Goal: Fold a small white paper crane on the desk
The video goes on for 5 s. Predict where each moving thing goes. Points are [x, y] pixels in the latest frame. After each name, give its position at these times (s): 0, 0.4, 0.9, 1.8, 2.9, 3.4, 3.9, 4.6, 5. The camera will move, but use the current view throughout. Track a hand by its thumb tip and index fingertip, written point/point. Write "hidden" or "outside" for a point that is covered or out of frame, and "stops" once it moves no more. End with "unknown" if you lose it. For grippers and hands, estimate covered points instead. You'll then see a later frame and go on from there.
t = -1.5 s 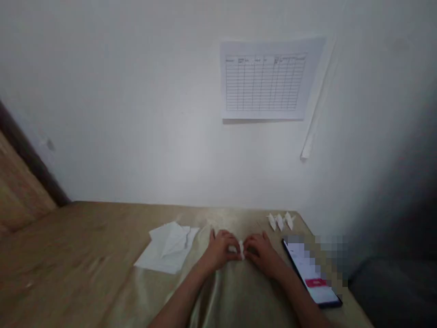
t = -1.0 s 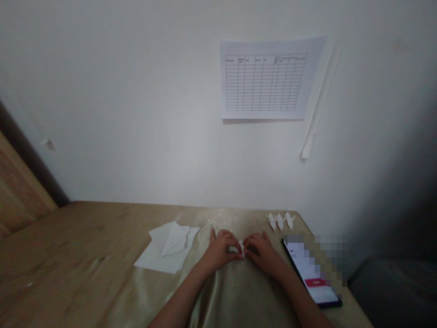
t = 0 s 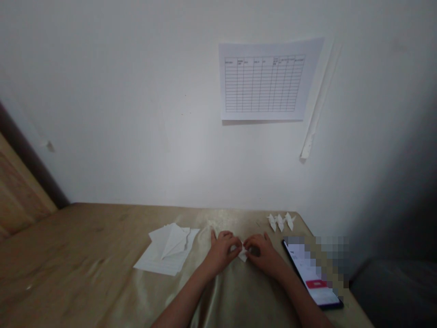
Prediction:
left hand: [241, 249]/[242, 249] [242, 255]/[241, 247] [238, 249]/[240, 251] [239, 247]/[239, 244] [239, 248]/[240, 245] [237, 248]/[240, 241] [237, 249]/[239, 244] [241, 259]/[239, 244] [240, 260]/[239, 244]
right hand: [248, 254]/[245, 251] [250, 253]/[246, 249] [249, 250]/[244, 246] [245, 245]/[246, 246] [244, 246]/[246, 246] [247, 247]/[245, 244] stops

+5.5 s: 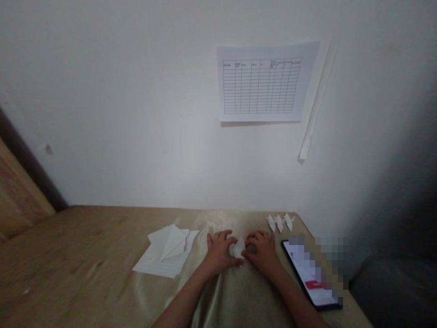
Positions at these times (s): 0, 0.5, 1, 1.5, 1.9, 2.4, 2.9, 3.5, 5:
left hand: [243, 266]/[238, 243] [242, 269]/[238, 244] [241, 270]/[238, 244] [242, 262]/[239, 245] [239, 247]/[239, 245] [238, 244]/[240, 242] stops

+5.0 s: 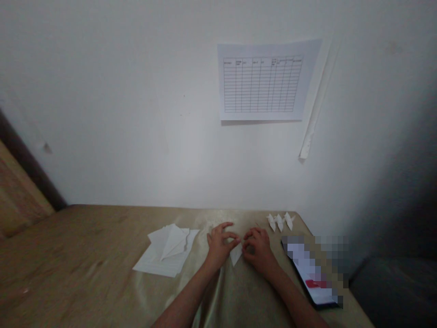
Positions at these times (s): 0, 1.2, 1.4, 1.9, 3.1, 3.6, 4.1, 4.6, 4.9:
left hand: [238, 241]/[238, 239] [236, 238]/[237, 238] [236, 239]/[237, 238] [237, 239]/[238, 238] [232, 237]/[234, 234] [237, 249]/[238, 245] [239, 250]/[238, 247] [239, 251]/[237, 250] [238, 251]/[236, 251]
right hand: [245, 250]/[242, 250] [244, 245]/[241, 246] [245, 246]/[241, 246] [245, 248]/[242, 248] [250, 243]/[246, 244] [252, 245]/[248, 245] [250, 246]/[247, 246] [248, 247]/[245, 248] [247, 249]/[244, 247]

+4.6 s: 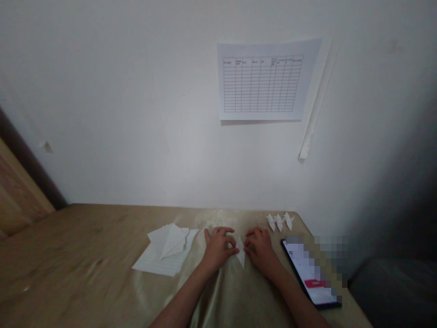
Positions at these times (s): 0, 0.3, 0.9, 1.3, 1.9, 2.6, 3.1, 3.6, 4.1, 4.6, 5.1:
small white paper, partly folded: [241, 251] [241, 251] [240, 248] [239, 248] [238, 245] [238, 244] stops
left hand: [238, 251]/[236, 250] [238, 250]/[236, 251] [237, 250]/[234, 243] [237, 252]/[233, 243] [234, 249]/[232, 239] [237, 251]/[242, 240] [239, 252]/[242, 239] [240, 251]/[239, 238] [239, 251]/[236, 235] [238, 251]/[233, 232] [225, 235]/[226, 231]
right hand: [248, 247]/[244, 248] [246, 248]/[244, 247] [237, 255]/[243, 248] [241, 264]/[243, 248] [247, 254]/[243, 245] [247, 250]/[241, 251] [245, 250]/[245, 251] [246, 250]/[244, 251] stops

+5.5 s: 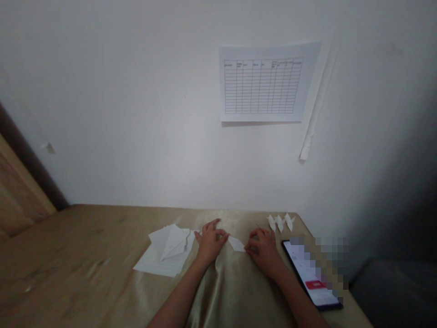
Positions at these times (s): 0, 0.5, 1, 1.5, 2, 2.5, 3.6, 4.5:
left hand: [226, 236]/[227, 238] [226, 236]/[227, 238] [226, 235]/[227, 234] [240, 255]/[240, 240] [239, 251]/[234, 236] [238, 249]/[231, 233] [243, 256]/[241, 238] [238, 248]/[232, 231]

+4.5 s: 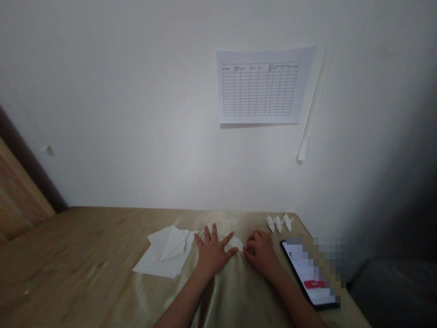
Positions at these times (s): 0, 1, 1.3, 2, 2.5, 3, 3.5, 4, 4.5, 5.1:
small white paper, partly folded: [236, 244] [235, 245] [236, 244] [239, 243] [239, 249] [241, 250] stops
left hand: [237, 249]/[231, 232] [226, 238]/[228, 237] [226, 238]/[228, 237] [232, 245]/[234, 241] [237, 249]/[235, 239] [238, 253]/[236, 237] [238, 251]/[241, 242] [240, 250]/[240, 249] [239, 256]/[240, 249] [238, 256]/[239, 248]

